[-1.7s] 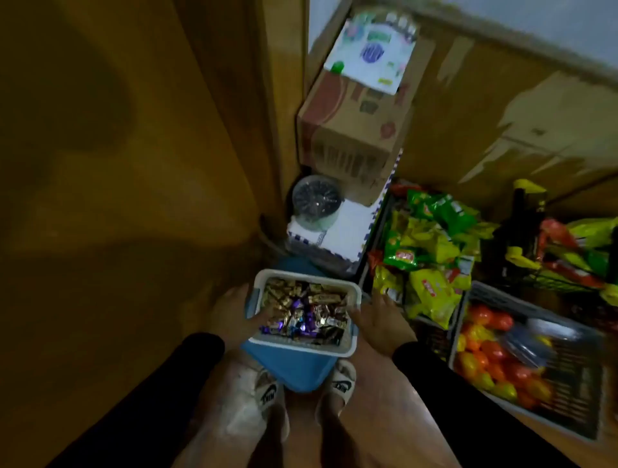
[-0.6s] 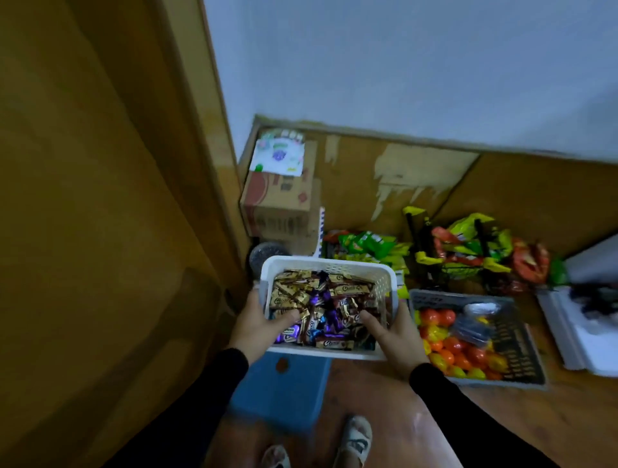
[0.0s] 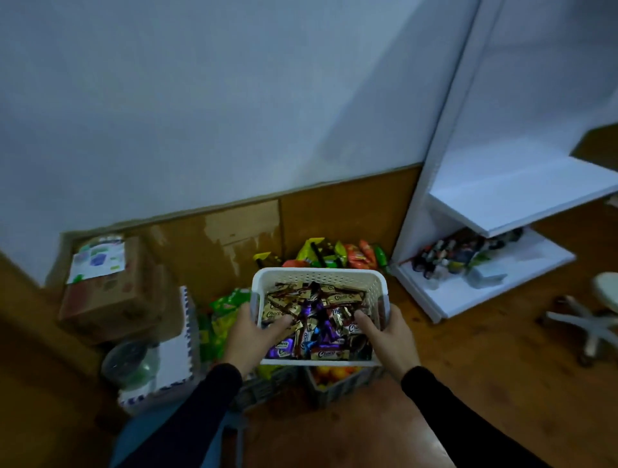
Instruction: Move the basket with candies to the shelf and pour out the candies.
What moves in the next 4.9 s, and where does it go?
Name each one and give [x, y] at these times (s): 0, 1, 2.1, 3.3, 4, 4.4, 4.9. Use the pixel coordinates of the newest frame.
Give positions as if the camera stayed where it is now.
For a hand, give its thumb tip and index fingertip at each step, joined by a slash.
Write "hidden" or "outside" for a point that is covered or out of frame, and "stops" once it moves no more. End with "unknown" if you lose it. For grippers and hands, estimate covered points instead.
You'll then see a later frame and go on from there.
white perforated plastic basket: [319, 317] [585, 261] outside outside [616, 146] [602, 152] [606, 157]
pile of assorted wrapped candies: [317, 322] [568, 275] outside outside [598, 158] [588, 159] [594, 160]
left hand: [289, 312]/[262, 296] [557, 248]/[538, 239] outside outside/[611, 141] [609, 143]/[594, 142] [589, 152]/[580, 147] [599, 157]/[571, 148]
right hand: [356, 312]/[370, 302] outside outside outside outside [617, 150]/[617, 149] outside

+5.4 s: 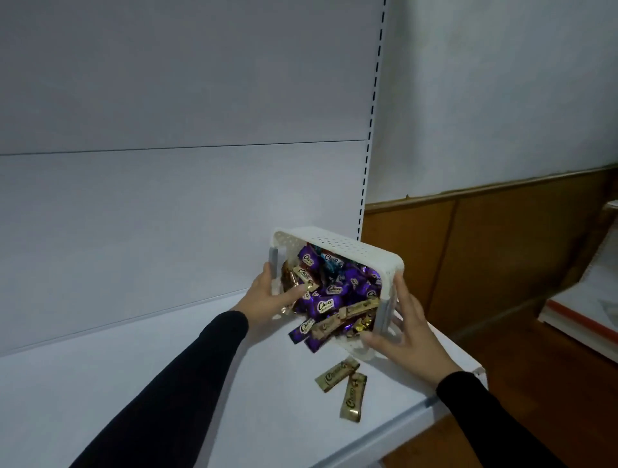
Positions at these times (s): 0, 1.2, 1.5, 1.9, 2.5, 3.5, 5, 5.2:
white perforated plastic basket: [336, 285] [285, 289] [298, 279] [305, 264] [318, 236] [380, 275] [393, 284] [387, 282]
pile of assorted wrapped candies: [333, 297] [269, 344] [265, 341] [268, 344] [278, 343] stops
left hand: [308, 287]/[272, 258] [239, 410]/[192, 353] [237, 417]/[193, 351] [240, 411]/[196, 353] [240, 409]/[194, 353] [239, 410]/[197, 356] [238, 414]/[202, 359] [239, 413]/[203, 362]
right hand: [359, 332]/[398, 267] [314, 351]/[305, 293] [328, 343]/[325, 280] [330, 338]/[345, 267] [325, 315]/[372, 239] [385, 296]/[438, 280] [375, 320]/[424, 275] [381, 312]/[407, 286]

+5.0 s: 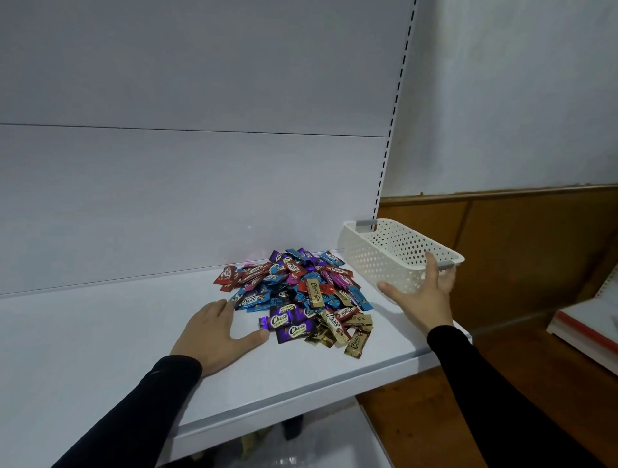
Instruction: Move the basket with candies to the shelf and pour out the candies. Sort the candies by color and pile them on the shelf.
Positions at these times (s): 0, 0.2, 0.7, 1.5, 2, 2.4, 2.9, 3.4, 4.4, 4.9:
white perforated plastic basket: [398, 256] [393, 255] [390, 255] [384, 256] [385, 261] stops
pile of assorted wrapped candies: [298, 295] [298, 295] [298, 295] [298, 295] [298, 295] [296, 291] [286, 284] [283, 291] [277, 291] [277, 291]
bunch of gold-wrapped candies: hidden hidden hidden hidden hidden hidden hidden [272, 328] [285, 305] [242, 312]
left hand: [268, 330]/[236, 302] [269, 330]/[237, 305] [269, 329]/[236, 301] [268, 328]/[236, 302] [267, 323]/[239, 299] [287, 336]/[273, 306] [245, 326]/[245, 319] [237, 326]/[243, 313] [260, 311]/[256, 298] [241, 320]/[241, 318]
right hand: [380, 284]/[425, 253] [386, 280]/[410, 261] [383, 278]/[404, 260] [380, 278]/[400, 259] [372, 296]/[383, 288] [310, 327]/[328, 296] [251, 327]/[273, 295] [287, 311]/[293, 303] [294, 292]/[286, 293] [293, 317]/[297, 307]

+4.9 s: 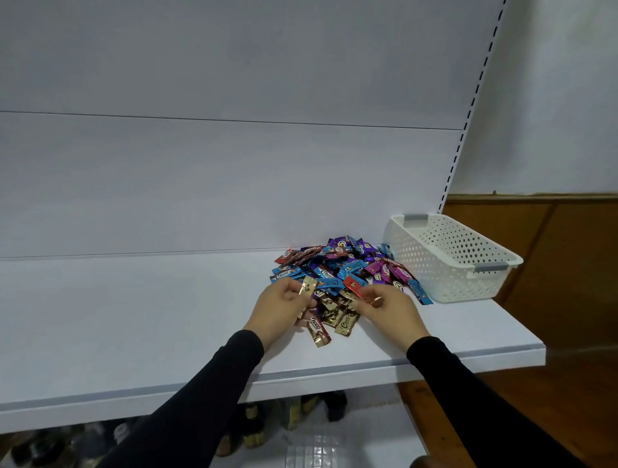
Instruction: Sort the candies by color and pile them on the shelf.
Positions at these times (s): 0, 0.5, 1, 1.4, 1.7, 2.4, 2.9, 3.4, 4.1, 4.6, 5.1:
bunch of gold-wrapped candies: [307, 290] [300, 297] [318, 296] [280, 298] [284, 302] [290, 300] [301, 306] [308, 305] [298, 301] [317, 306] [303, 304]
left hand: [307, 296]/[307, 294] [298, 301]/[304, 299] [321, 298]/[322, 294] [286, 308]/[288, 294] [292, 310]/[288, 298] [302, 299]/[300, 294] [303, 299]/[305, 296] [322, 304]/[320, 296] [305, 302]/[307, 291] [322, 300]/[325, 294] [305, 309]/[308, 293]
right hand: [354, 300]/[357, 292] [353, 300]/[350, 294] [334, 310]/[330, 303] [310, 336]/[329, 335] [319, 317]/[324, 325] [332, 298]/[344, 307] [354, 297]/[359, 297] [323, 320]/[328, 315] [349, 317]/[355, 296] [333, 306]/[332, 294] [352, 305]/[349, 304]

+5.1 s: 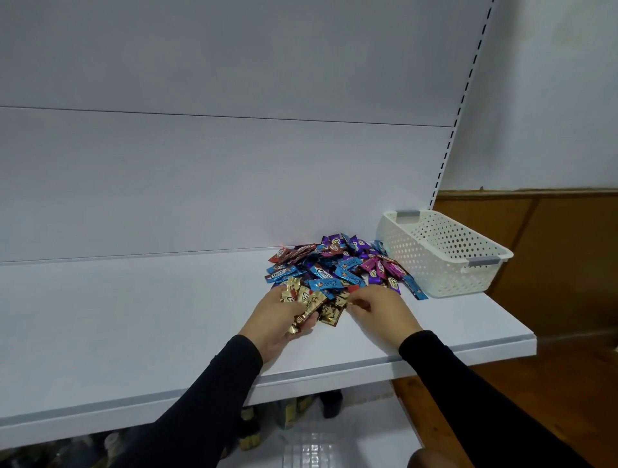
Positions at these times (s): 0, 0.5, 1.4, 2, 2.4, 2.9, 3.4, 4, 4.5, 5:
bunch of gold-wrapped candies: [301, 303] [294, 296] [147, 276] [153, 280] [138, 284] stops
bunch of gold-wrapped candies: hidden hidden hidden hidden hidden hidden [329, 309] [331, 297] [316, 307] [285, 293]
left hand: [303, 308]/[305, 291] [300, 311]/[299, 285] [146, 288]/[157, 272] [157, 282]/[135, 265] [221, 287]/[220, 268] [330, 313]/[321, 324] [311, 308]/[308, 315] [303, 307]/[308, 313] [313, 322]/[323, 307] [285, 305]/[285, 294]
right hand: [349, 303]/[346, 302] [343, 274]/[341, 277] [194, 284]/[199, 278] [184, 301]/[199, 283] [260, 294]/[263, 283] [338, 306]/[340, 315] [342, 291]/[343, 301] [355, 286]/[350, 277] [327, 299]/[325, 289] [330, 322]/[327, 321]

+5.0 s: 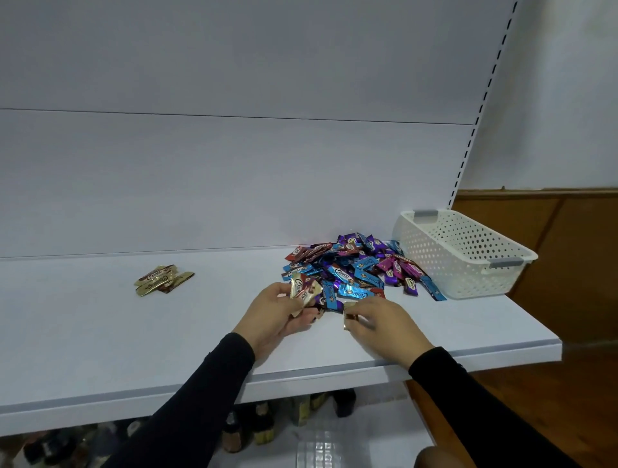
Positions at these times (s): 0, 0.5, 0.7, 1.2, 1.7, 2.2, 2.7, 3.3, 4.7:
bunch of gold-wrapped candies: [303, 291] [281, 295] [276, 294] [263, 282] [263, 282] [257, 283] [258, 282] [258, 281] [266, 282]
left hand: [303, 303]/[303, 293] [286, 307]/[287, 297] [281, 305]/[285, 296] [268, 283]/[272, 280] [265, 282]/[268, 279] [263, 282]/[264, 278] [262, 279]/[265, 279] [267, 284]/[265, 276] [269, 279]/[270, 276]
right hand: [347, 321]/[344, 320] [350, 308]/[357, 309] [336, 292]/[333, 293] [302, 293]/[301, 285] [325, 290]/[322, 284] [299, 287]/[296, 274] [299, 265]/[296, 260] [299, 279]/[297, 277] [280, 276]/[280, 277]

